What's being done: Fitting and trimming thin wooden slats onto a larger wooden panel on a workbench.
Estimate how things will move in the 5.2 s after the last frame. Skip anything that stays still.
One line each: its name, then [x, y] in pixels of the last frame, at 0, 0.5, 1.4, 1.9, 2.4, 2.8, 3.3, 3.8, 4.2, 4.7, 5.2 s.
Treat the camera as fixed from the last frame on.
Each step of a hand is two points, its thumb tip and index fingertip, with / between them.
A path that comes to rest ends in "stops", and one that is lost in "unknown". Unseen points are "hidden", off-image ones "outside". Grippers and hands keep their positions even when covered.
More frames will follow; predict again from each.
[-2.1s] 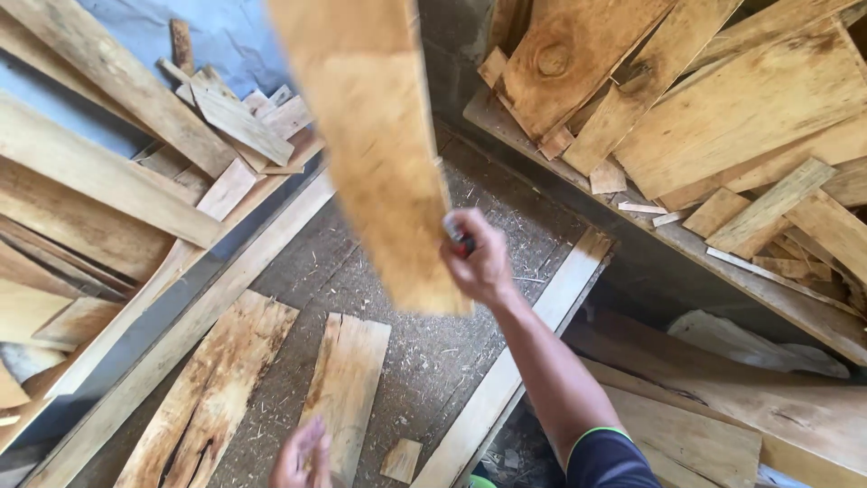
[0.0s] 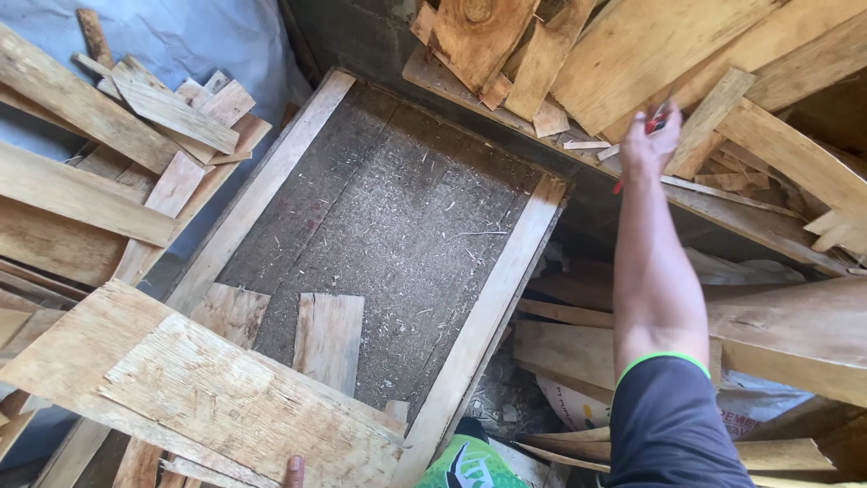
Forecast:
red utility knife: [650, 129] [675, 100] [654, 195] [584, 260] [565, 264] [457, 362] [336, 401] [310, 379] [316, 374] [330, 386] [325, 406]
bunch of long tan wooden slats: hidden hidden [222, 417] [201, 448] outside outside [194, 447] [178, 435] stops
short tan wooden sheet with a knot: hidden hidden [669, 136] [597, 210] [568, 218] [408, 303] [278, 376] [272, 357] [282, 346] [266, 358] [262, 374]
short pale wooden sheet: hidden hidden hidden hidden hidden [364, 258] hidden hidden hidden hidden [316, 369]
right hand: [640, 115]/[663, 100] [659, 84]/[682, 82] [660, 172]/[676, 168] [593, 237]/[606, 232] [567, 239]/[563, 232] [440, 332]/[446, 329] [311, 377]/[309, 380] [295, 367]/[287, 364] [294, 355]/[292, 352] [302, 365]/[304, 365] [299, 384]/[296, 390]

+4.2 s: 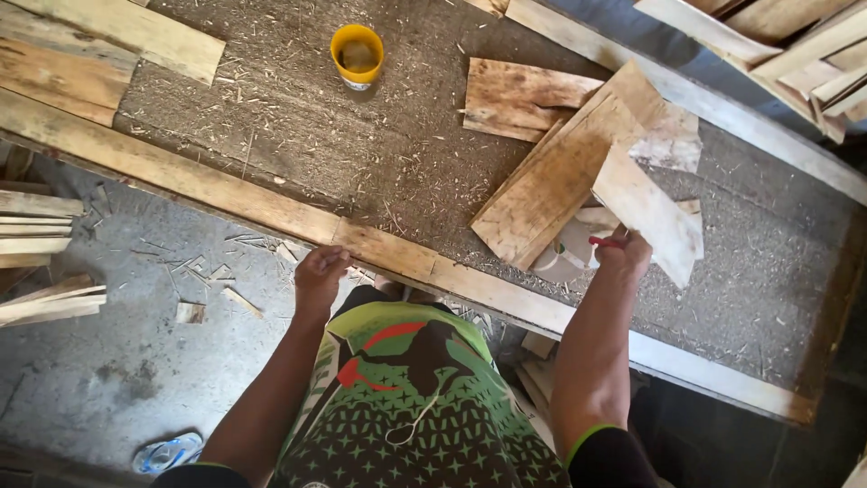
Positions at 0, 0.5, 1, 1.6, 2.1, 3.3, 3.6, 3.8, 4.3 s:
red utility knife: [606, 241] [598, 255] [606, 259] [555, 212] [443, 139] [478, 121] [530, 164] [524, 163] [471, 164]
short tan wooden sheet with a knot: [646, 213] [628, 200] [643, 206] [480, 203] [264, 152] [222, 122] [261, 105] [284, 100] [306, 78]
short pale wooden sheet: hidden hidden [657, 249] [655, 199] stops
yellow plastic cup: [358, 56] [358, 56] [358, 56] [358, 56] [358, 56] [471, 127] [523, 169] [522, 168] [523, 156]
left hand: [347, 255]/[342, 251] [374, 262]/[367, 255] [398, 264]/[393, 255] [440, 237]/[434, 220] [239, 199]/[232, 200] [202, 166]/[198, 167] [238, 150]/[235, 153] [257, 144]/[254, 144] [277, 121]/[277, 122]
right hand: [635, 223]/[634, 220] [622, 230]/[622, 232] [629, 235]/[628, 235] [537, 212]/[536, 206] [411, 140]/[431, 125] [443, 136]/[488, 117] [495, 170]/[541, 159] [489, 171]/[544, 154] [459, 161]/[469, 165]

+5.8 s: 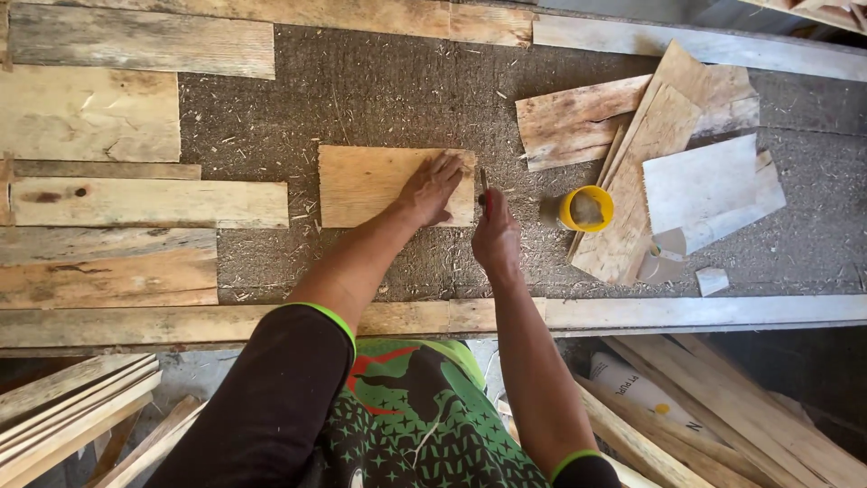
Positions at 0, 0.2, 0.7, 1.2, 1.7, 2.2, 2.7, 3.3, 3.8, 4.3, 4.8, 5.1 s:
red utility knife: [485, 194] [480, 177] [475, 173] [474, 188] [490, 223] [493, 219] [496, 235] [428, 214] [367, 169] [371, 163] [361, 162] [359, 164]
short tan wooden sheet with a knot: [394, 187] [395, 186] [395, 184] [394, 185] [400, 180] [398, 186] [399, 207] [323, 194] [267, 136] [273, 133] [269, 132] [263, 133]
left hand: [449, 222]/[462, 167] [445, 222]/[462, 161] [444, 214]/[467, 157] [443, 196]/[467, 159] [451, 211]/[464, 159] [330, 226]/[316, 208] [330, 237]/[318, 229] [252, 229]/[243, 221] [178, 158]/[182, 155] [191, 154]/[193, 154] [192, 157]/[194, 155] [178, 156]/[180, 141]
right hand: [487, 211]/[490, 190] [485, 192]/[482, 177] [483, 184]/[479, 171] [484, 207]/[477, 183] [489, 240]/[490, 221] [486, 232]/[489, 216] [481, 237]/[492, 224] [410, 219]/[418, 212] [351, 178]/[360, 173] [357, 174]/[366, 168] [348, 174]/[357, 170] [346, 174]/[354, 171]

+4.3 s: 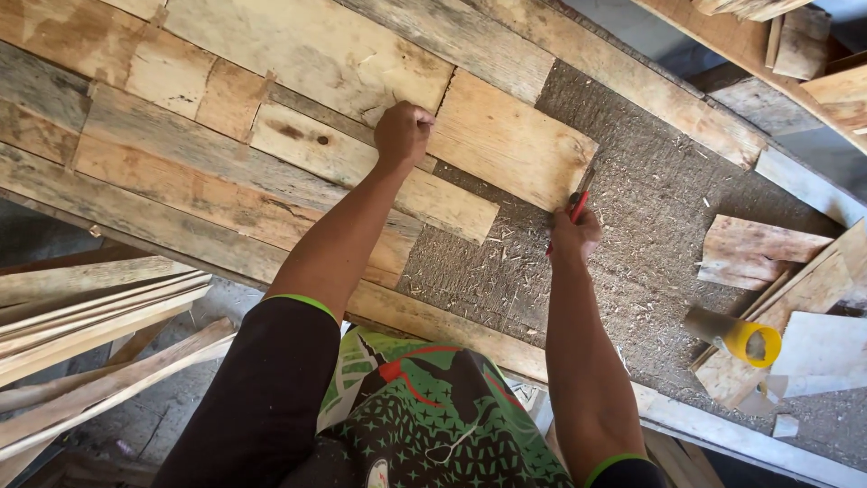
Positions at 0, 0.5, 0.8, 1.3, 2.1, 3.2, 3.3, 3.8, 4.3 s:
left hand: [428, 122]/[431, 123] [426, 125]/[431, 124] [424, 122]/[435, 111] [426, 127]/[437, 111] [425, 126]/[438, 109] [441, 162]/[437, 107] [441, 162]/[437, 108] [442, 161]/[437, 109] [436, 143]/[434, 107]

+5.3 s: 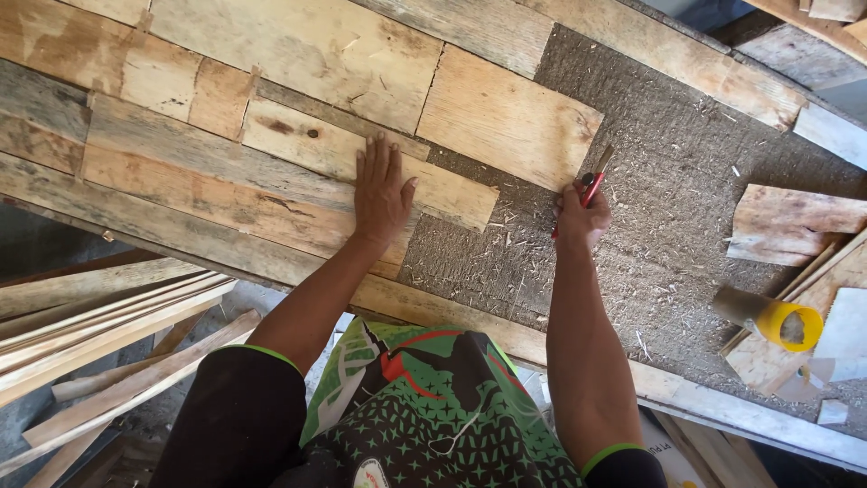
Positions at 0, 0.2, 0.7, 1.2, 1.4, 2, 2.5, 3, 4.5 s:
red utility knife: [591, 190] [590, 189] [590, 192] [589, 192] [589, 193] [587, 190] [589, 190] [595, 195] [730, 386]
short tan wooden sheet with a knot: [509, 118] [508, 119] [510, 119] [510, 116] [510, 116] [511, 114] [508, 115] [509, 115] [494, 82]
left hand: [414, 175]/[392, 141] [417, 176]/[392, 141] [414, 173]/[393, 136] [428, 148]/[418, 111] [430, 145]/[418, 111] [426, 138]/[416, 110] [425, 139]/[415, 112] [406, 137]/[398, 108] [521, 306]/[521, 264]
right hand: [569, 185]/[571, 185] [568, 185]/[570, 185] [568, 187]/[571, 187] [569, 186]/[571, 186] [568, 186]/[570, 186] [567, 184]/[567, 185] [568, 182]/[569, 182] [576, 185]/[575, 185] [716, 366]/[725, 364]

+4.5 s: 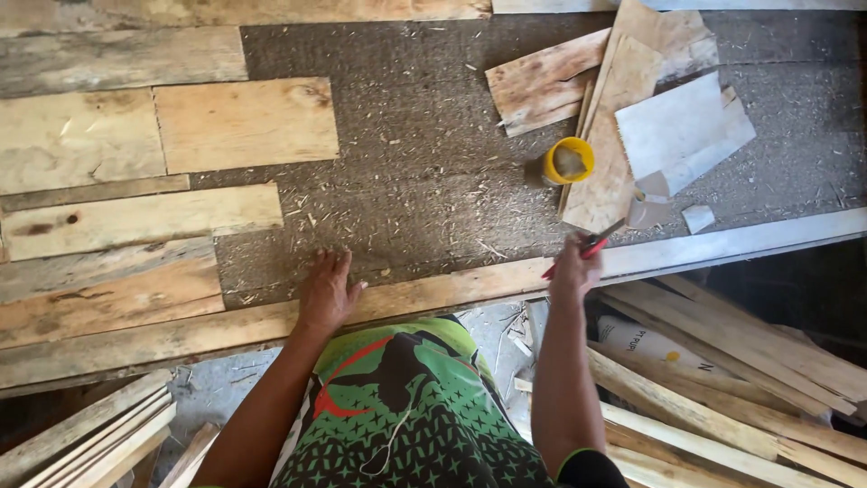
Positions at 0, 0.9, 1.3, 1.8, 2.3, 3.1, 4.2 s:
red utility knife: [591, 248] [652, 180] [658, 185] [698, 171] [409, 224] [451, 216] [596, 208]
short pale wooden sheet: [671, 126] [671, 126] [668, 133] [681, 111] [390, 130] [335, 215] [392, 185]
left hand: [365, 284]/[344, 249] [357, 290]/[328, 259] [358, 291]/[327, 260] [355, 277]/[330, 255] [347, 215]/[340, 202] [281, 250]/[274, 238] [332, 240]/[326, 232]
right hand: [570, 238]/[577, 231] [643, 173]/[647, 168] [648, 164]/[656, 172] [684, 153]/[694, 149] [380, 223]/[390, 214] [427, 211]/[438, 197] [561, 212]/[616, 213]

